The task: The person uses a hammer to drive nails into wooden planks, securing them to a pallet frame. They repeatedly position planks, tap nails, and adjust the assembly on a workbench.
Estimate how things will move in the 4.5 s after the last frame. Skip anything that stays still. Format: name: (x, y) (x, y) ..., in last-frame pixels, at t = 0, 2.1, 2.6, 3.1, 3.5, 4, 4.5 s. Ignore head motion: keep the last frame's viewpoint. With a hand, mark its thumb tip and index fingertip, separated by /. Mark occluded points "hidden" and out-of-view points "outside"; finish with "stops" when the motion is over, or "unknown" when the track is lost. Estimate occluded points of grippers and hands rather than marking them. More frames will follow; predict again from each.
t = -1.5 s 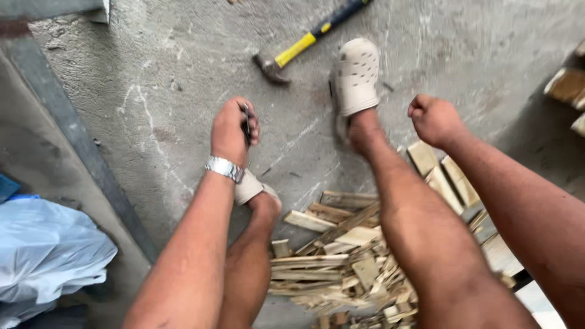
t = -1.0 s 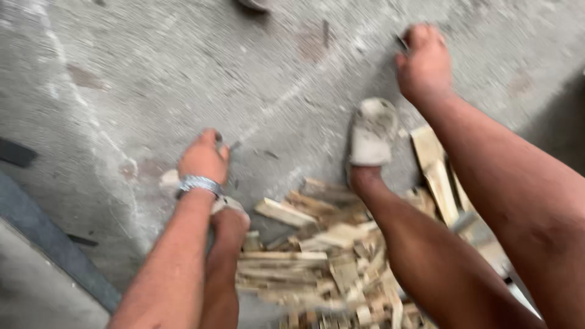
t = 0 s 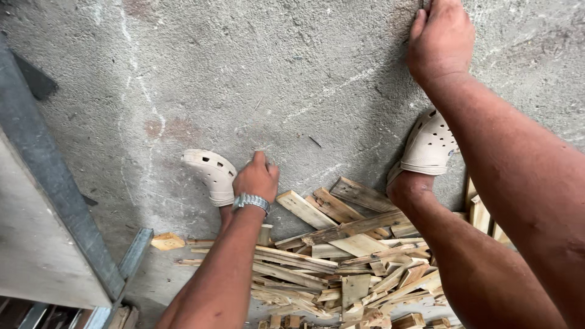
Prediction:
left hand: (274, 154)/(264, 152) (323, 173)/(330, 202) (316, 273)/(320, 291) outside unknown

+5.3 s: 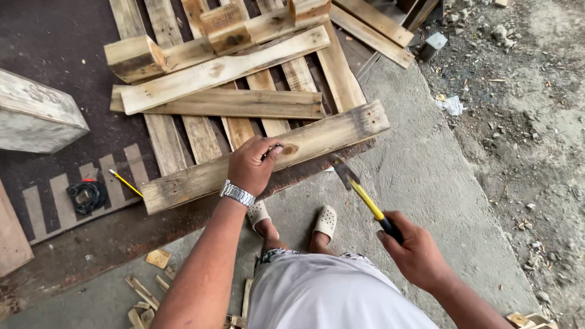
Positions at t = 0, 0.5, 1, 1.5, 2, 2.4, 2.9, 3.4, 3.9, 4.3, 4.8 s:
yellow and black claw hammer: (366, 198) (348, 175) (346, 172) (347, 172) (346, 157) (333, 160) (368, 144) (514, 159) (383, 182) (365, 169) (317, 173)
bunch of dark nails: (271, 152) (278, 154) (276, 157) (264, 156) hidden hidden hidden hidden (220, 118) (210, 130) (204, 156)
left hand: (282, 152)/(279, 144) (282, 156)/(281, 150) (283, 156)/(281, 150) (272, 152)/(271, 132) (237, 131)/(229, 118) (240, 131)/(231, 116) (236, 126)/(228, 115) (232, 124)/(226, 120) (224, 122)/(217, 117) (212, 129)/(207, 124) (200, 142)/(204, 142)
right hand: (379, 235)/(380, 225) (361, 210)/(362, 199) (350, 207)/(352, 199) (358, 206)/(360, 202) (363, 202)/(362, 197) (357, 199)/(359, 199) (368, 195)/(368, 197) (390, 188)/(379, 188) (365, 205)/(360, 201) (360, 193)/(360, 184) (330, 206)/(344, 209)

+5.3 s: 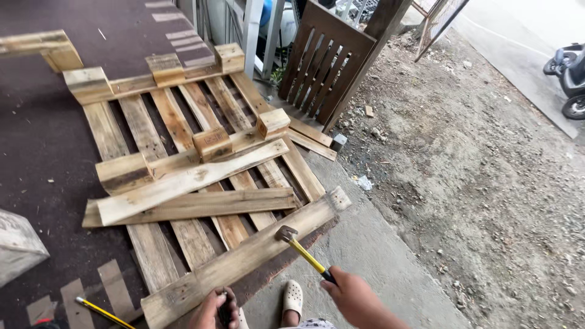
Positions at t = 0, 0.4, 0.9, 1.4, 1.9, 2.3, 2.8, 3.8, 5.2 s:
yellow and black claw hammer: (308, 257) (460, 275) (389, 254) (313, 268) (300, 271) (313, 275) (301, 273) (315, 244) (295, 274)
bunch of dark nails: (225, 309) (217, 305) (222, 272) (258, 255) (257, 257) (262, 252) (216, 245) (221, 238) (218, 249)
left hand: (222, 291)/(231, 289) (213, 292)/(217, 290) (231, 273)/(234, 273) (265, 251)/(263, 246) (265, 252)/(262, 246) (268, 252)/(264, 247) (221, 242)/(226, 240) (222, 238)/(226, 228) (217, 251)/(218, 249)
right hand: (327, 285)/(335, 284) (384, 288)/(378, 278) (354, 285)/(349, 285) (324, 300)/(334, 306) (325, 304)/(334, 308) (326, 305)/(334, 309) (329, 298)/(335, 303) (337, 283)/(338, 285) (320, 301)/(326, 300)

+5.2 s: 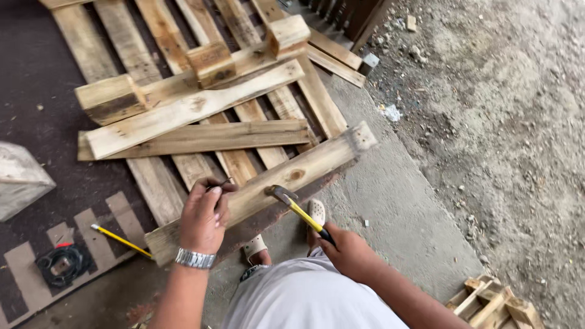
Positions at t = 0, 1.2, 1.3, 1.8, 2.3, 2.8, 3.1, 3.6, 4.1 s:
yellow and black claw hammer: (303, 214) (405, 147) (405, 150) (418, 150) (445, 144) (393, 158) (578, 129) (405, 148) (394, 163)
bunch of dark nails: (218, 187) (346, 151) (345, 151) (344, 152) (295, 141) (288, 140) (284, 140) (277, 139) (283, 137)
left hand: (217, 189)/(218, 187) (354, 148)/(347, 146) (354, 149)/(348, 147) (355, 149)/(346, 150) (303, 137)/(306, 139) (287, 134)/(289, 135) (288, 131)/(288, 125) (282, 131)/(285, 128) (290, 130)/(293, 129)
right hand: (327, 243)/(334, 242) (428, 173)/(427, 173) (429, 173)/(429, 172) (436, 171)/(437, 169) (445, 164)/(447, 167) (427, 172)/(427, 173) (486, 150)/(472, 159) (428, 162)/(430, 166) (428, 175)/(430, 173)

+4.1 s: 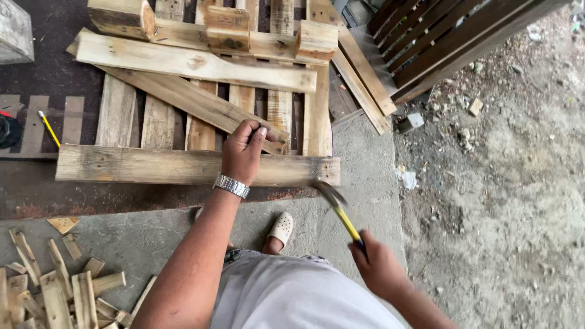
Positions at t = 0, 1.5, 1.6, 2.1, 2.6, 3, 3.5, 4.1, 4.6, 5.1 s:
yellow and black claw hammer: (345, 219) (382, 204) (426, 238) (393, 202) (421, 210) (425, 197) (558, 228) (345, 205) (340, 205) (324, 219)
bunch of dark nails: (253, 133) (280, 143) (282, 145) (314, 173) (289, 156) (271, 143) (265, 138) (234, 230) (176, 215) (146, 176)
left hand: (264, 130)/(268, 131) (290, 142)/(289, 140) (292, 144)/(292, 142) (318, 172)/(318, 168) (318, 175)/(317, 168) (272, 145)/(276, 144) (269, 134)/(273, 133) (232, 213)/(236, 208) (189, 211)/(196, 200) (158, 177)/(163, 171)
right hand: (369, 251)/(373, 251) (384, 244)/(385, 244) (381, 241)/(382, 244) (390, 241)/(393, 249) (401, 241)/(401, 245) (417, 244)/(416, 241) (451, 252)/(433, 243) (368, 241)/(375, 244) (358, 241)/(363, 247) (312, 251)/(317, 261)

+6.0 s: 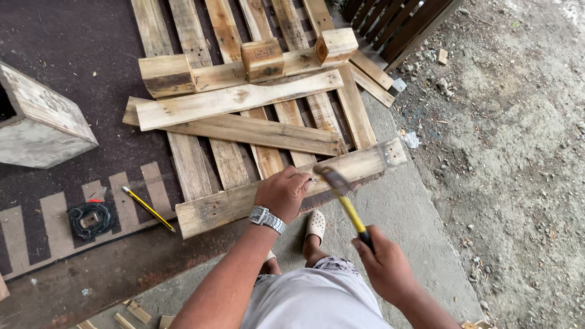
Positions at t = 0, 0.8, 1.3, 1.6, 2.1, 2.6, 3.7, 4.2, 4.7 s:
yellow and black claw hammer: (347, 207) (566, 282) (549, 306) (353, 200) (408, 191) (526, 225) (321, 202) (318, 202) (308, 211)
bunch of dark nails: hidden (201, 191) (205, 195) (206, 195) (206, 194) (186, 257) hidden (167, 268) (104, 264)
left hand: (308, 184)/(307, 179) (205, 194)/(204, 181) (208, 198)/(211, 190) (212, 197)/(216, 190) (211, 192)/(215, 186) (175, 246)/(179, 242) unknown
right hand: (364, 244)/(371, 248) (469, 260)/(442, 253) (444, 275)/(433, 263) (367, 241)/(374, 242) (391, 239)/(393, 236) (429, 252)/(422, 241) (343, 228)/(347, 225) (336, 233)/(339, 234) (326, 239)/(328, 245)

